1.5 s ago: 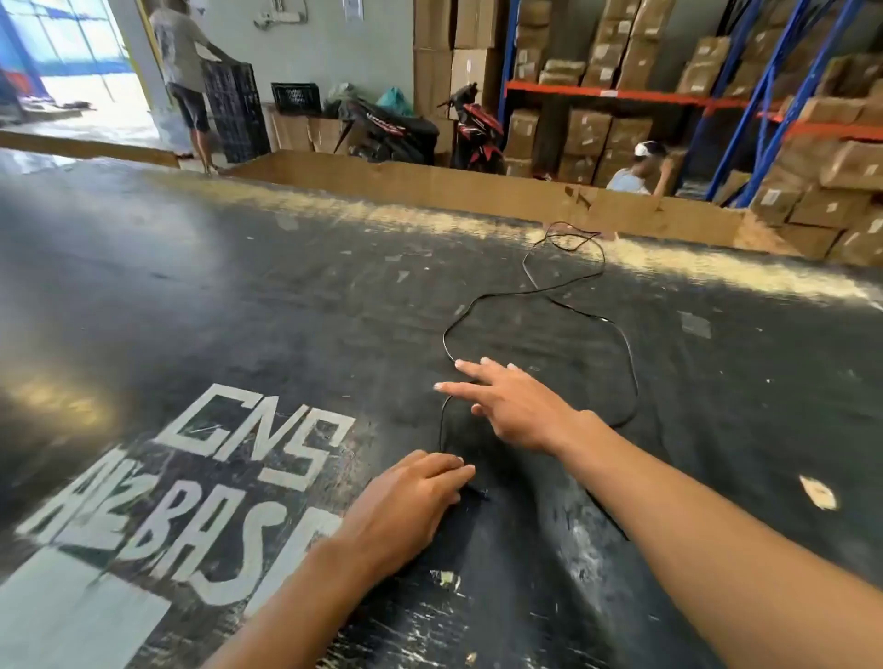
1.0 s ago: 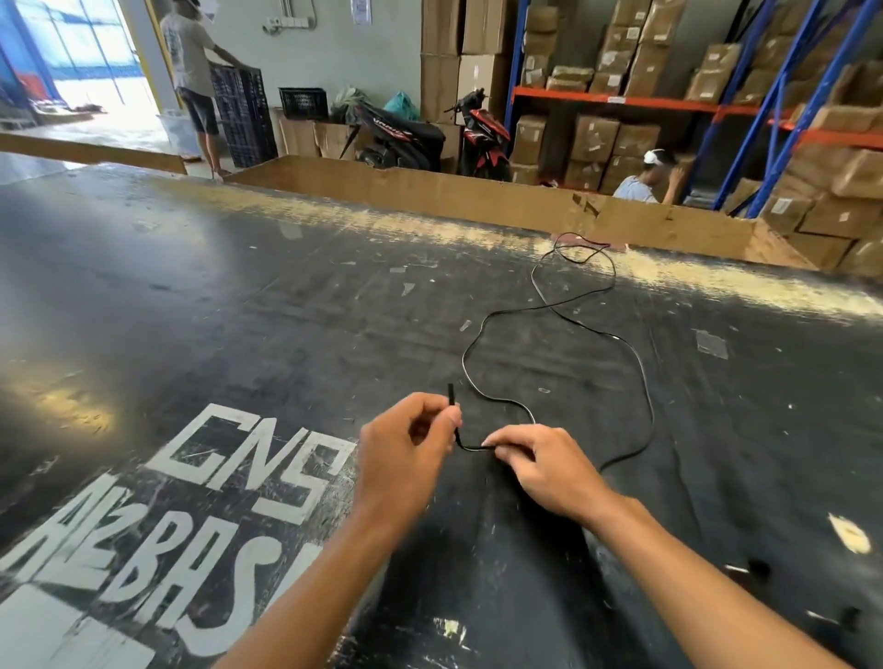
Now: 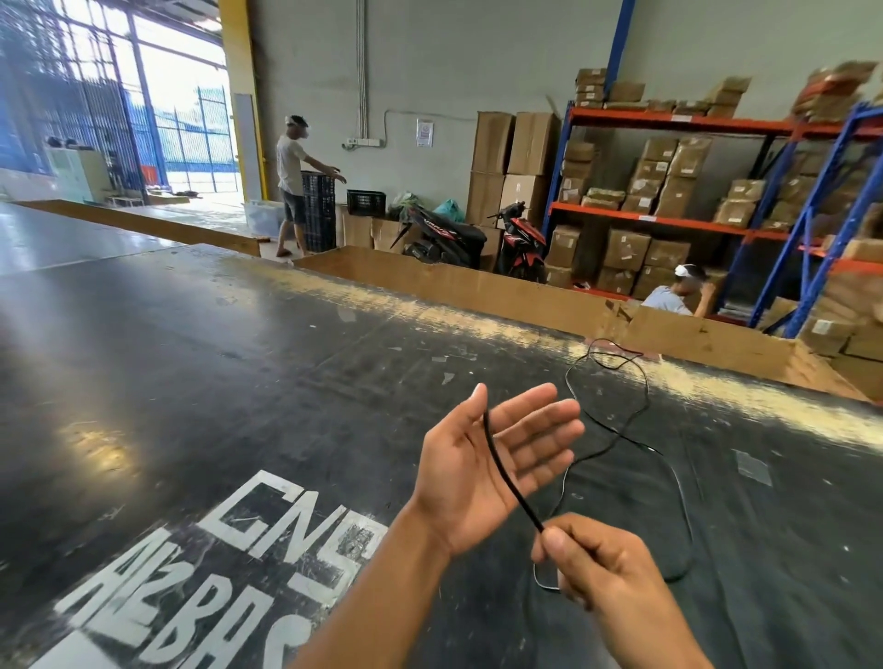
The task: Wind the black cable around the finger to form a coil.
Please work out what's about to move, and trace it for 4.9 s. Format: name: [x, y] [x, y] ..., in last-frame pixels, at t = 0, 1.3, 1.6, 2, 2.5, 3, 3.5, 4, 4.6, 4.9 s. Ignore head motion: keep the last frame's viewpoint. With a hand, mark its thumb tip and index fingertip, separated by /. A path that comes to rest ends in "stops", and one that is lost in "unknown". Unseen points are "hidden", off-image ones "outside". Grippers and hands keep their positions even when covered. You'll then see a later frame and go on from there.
black cable: [600, 439] [642, 469] [644, 471] [646, 478] [597, 460] [537, 419] [514, 512] [548, 508] [568, 464] [507, 473]
left hand: [488, 390]/[556, 400] [441, 375]/[501, 361] [445, 373]/[505, 360] [462, 372]/[529, 363] [526, 465]/[599, 496] [464, 381]/[513, 387] [445, 323]/[509, 318] [512, 424]/[582, 440] [525, 443]/[585, 465] [475, 394]/[530, 407]
right hand: [541, 539]/[535, 568] [557, 554]/[560, 554] [564, 542]/[548, 562] [578, 555]/[566, 575] [609, 424]/[622, 435] [572, 449]/[562, 460] [516, 583]/[510, 611] [596, 408]/[585, 419] [604, 348]/[598, 361] [566, 398]/[567, 410]

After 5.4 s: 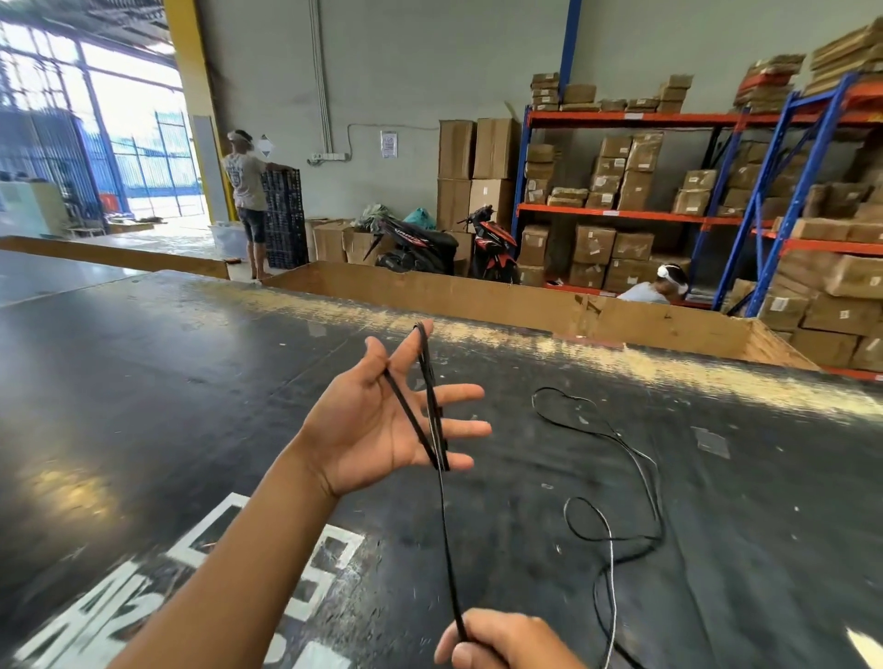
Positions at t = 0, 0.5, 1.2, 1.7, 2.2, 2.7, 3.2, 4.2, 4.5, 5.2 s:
black cable: [437, 441] [479, 504] [450, 477] [427, 391] [478, 457] [505, 536] [450, 434] [441, 387] [474, 509] [466, 503]
left hand: [385, 333]/[445, 325] [442, 392]/[523, 399] [425, 396]/[478, 403] [386, 311]/[443, 307] [446, 352]/[527, 356] [490, 433]/[560, 454] [418, 355]/[474, 360] [404, 304]/[475, 298] [445, 391]/[530, 403] [442, 415]/[494, 431]
right hand: [441, 629]/[437, 665] [530, 424]/[517, 434] [517, 349]/[525, 354] [443, 583]/[438, 601] [519, 506]/[506, 528] [573, 306]/[555, 319] [532, 378]/[553, 404] [444, 576]/[449, 607] [527, 436]/[526, 459] [524, 336]/[539, 350]

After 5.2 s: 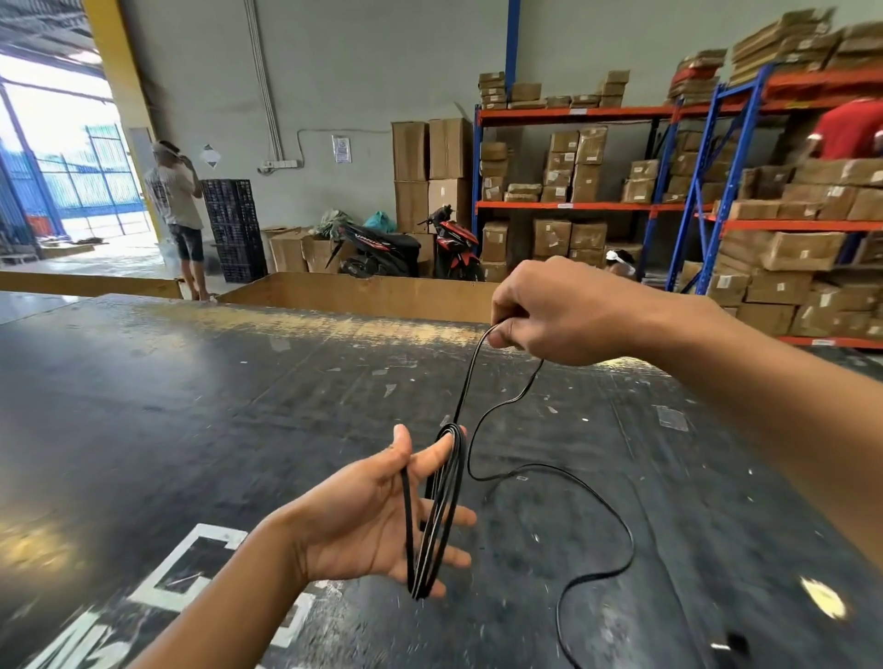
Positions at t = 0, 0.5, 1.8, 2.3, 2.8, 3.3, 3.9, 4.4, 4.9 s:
black cable: [439, 508] [396, 428] [433, 510] [371, 442] [367, 380] [402, 422] [413, 493] [357, 396] [390, 401]
left hand: [409, 422]/[462, 432] [367, 356]/[432, 364] [431, 415]/[493, 417] [361, 372]/[408, 373] [344, 308]/[397, 299] [377, 319]/[463, 310] [418, 403]/[471, 417] [332, 331]/[389, 326] [362, 308]/[441, 299]
right hand: [482, 337]/[497, 349] [438, 505]/[472, 542] [495, 332]/[480, 340] [446, 331]/[450, 353] [399, 587]/[383, 590] [461, 474]/[443, 488] [485, 302]/[486, 321] [436, 486]/[449, 510] [447, 559]/[449, 585]

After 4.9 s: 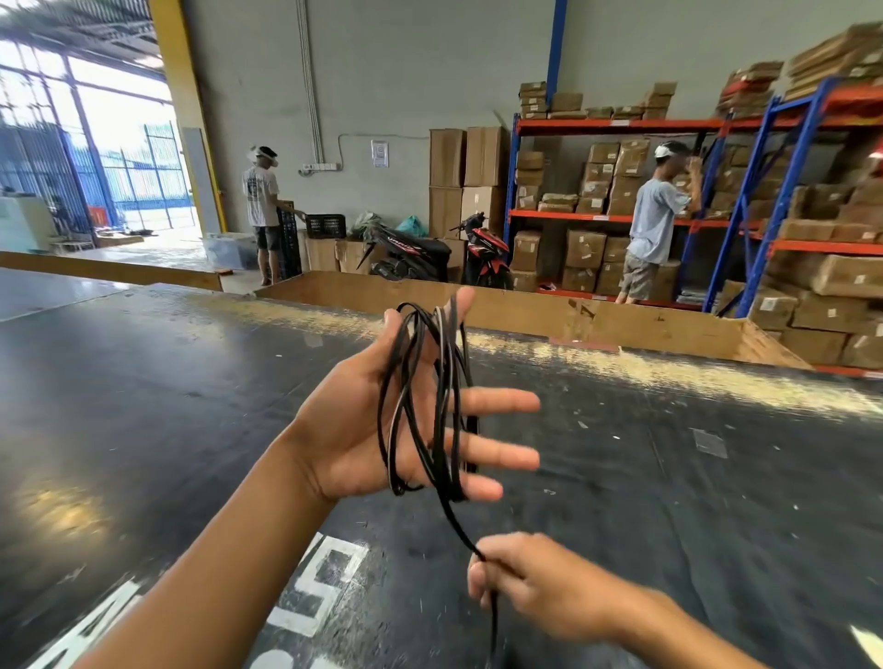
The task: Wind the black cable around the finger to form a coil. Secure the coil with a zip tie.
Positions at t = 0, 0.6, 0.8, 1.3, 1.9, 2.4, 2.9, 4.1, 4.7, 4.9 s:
black cable: [430, 403] [485, 530] [476, 495] [478, 416] [490, 408] [497, 405] [548, 461] [622, 597] outside outside
left hand: [413, 309]/[490, 305] [495, 416]/[566, 436] [475, 400]/[535, 411] [445, 340]/[511, 335] [455, 343]/[536, 372] [469, 346]/[549, 366] [506, 408]/[512, 429] [582, 485]/[607, 497] outside outside
right hand: [476, 565]/[477, 592] [535, 359]/[542, 363] [535, 354]/[539, 362] [503, 422]/[510, 423] [486, 425]/[495, 422] [496, 432]/[515, 424] [575, 452]/[589, 458] [672, 547]/[642, 526] outside outside

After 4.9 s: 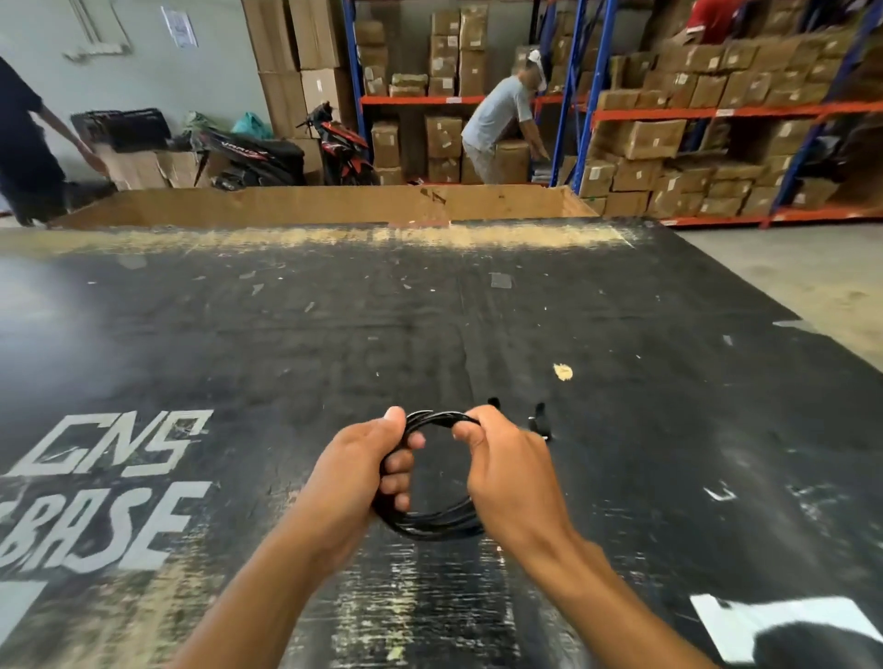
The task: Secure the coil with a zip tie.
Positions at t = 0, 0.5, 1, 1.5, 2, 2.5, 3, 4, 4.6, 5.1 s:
black cable: [435, 476] [437, 493] [379, 464] [430, 451] [444, 440] [426, 393] [407, 378] [425, 382] [427, 377] [438, 384]
black cable tie strap: [494, 404] [494, 404] [494, 404] [494, 404] [494, 404] [496, 418] [492, 380] [444, 365] [443, 342] [457, 348]
left hand: [402, 405]/[425, 441] [417, 428]/[418, 463] [372, 398]/[385, 411] [426, 412]/[435, 391] [435, 398]/[445, 388] [411, 356]/[421, 347] [391, 342]/[400, 334] [418, 344]/[425, 342] [431, 348]/[438, 342] [440, 356]/[446, 348]
right hand: [464, 418]/[454, 431] [463, 434]/[460, 450] [417, 419]/[412, 436] [462, 413]/[456, 427] [469, 407]/[458, 419] [493, 428]/[509, 402] [492, 385]/[489, 382] [448, 364]/[439, 355] [450, 349]/[445, 346] [456, 344]/[453, 349]

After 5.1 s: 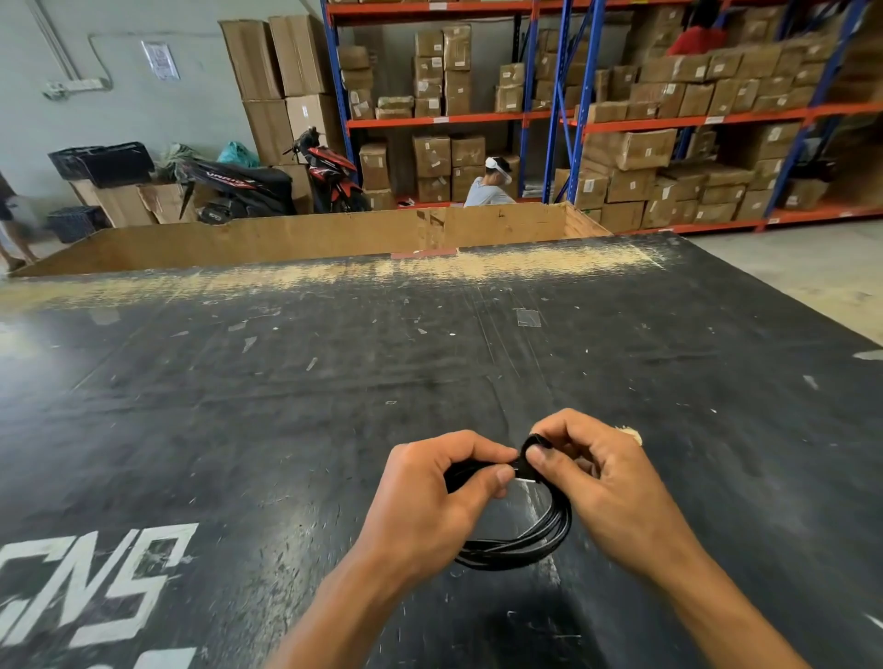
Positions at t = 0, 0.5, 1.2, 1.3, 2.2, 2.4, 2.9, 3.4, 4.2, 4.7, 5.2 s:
black cable: [510, 513] [505, 507] [518, 519] [519, 517] [515, 525] [512, 517] [513, 522] [512, 532] [549, 524] [513, 453] [514, 457]
black cable tie strap: [531, 457] [531, 455] [525, 445] [526, 445] [529, 451] [526, 451] [534, 455] [541, 472] [574, 458] [555, 494] [559, 485]
left hand: [508, 467]/[516, 458] [504, 478]/[515, 458] [497, 439]/[527, 463] [498, 440]/[523, 469] [505, 454]/[525, 478] [508, 455]/[523, 477] [511, 456]/[515, 490] [513, 468]/[527, 489] [497, 430]/[509, 453] [458, 420]/[472, 404] [511, 505]/[482, 504]
right hand: [528, 449]/[527, 460] [530, 457]/[534, 472] [532, 457]/[525, 448] [533, 456]/[526, 446] [541, 450]/[528, 450] [531, 450]/[523, 440] [531, 464]/[542, 411] [528, 478]/[530, 477] [582, 400]/[568, 468] [561, 471]/[530, 473] [565, 454]/[545, 471]

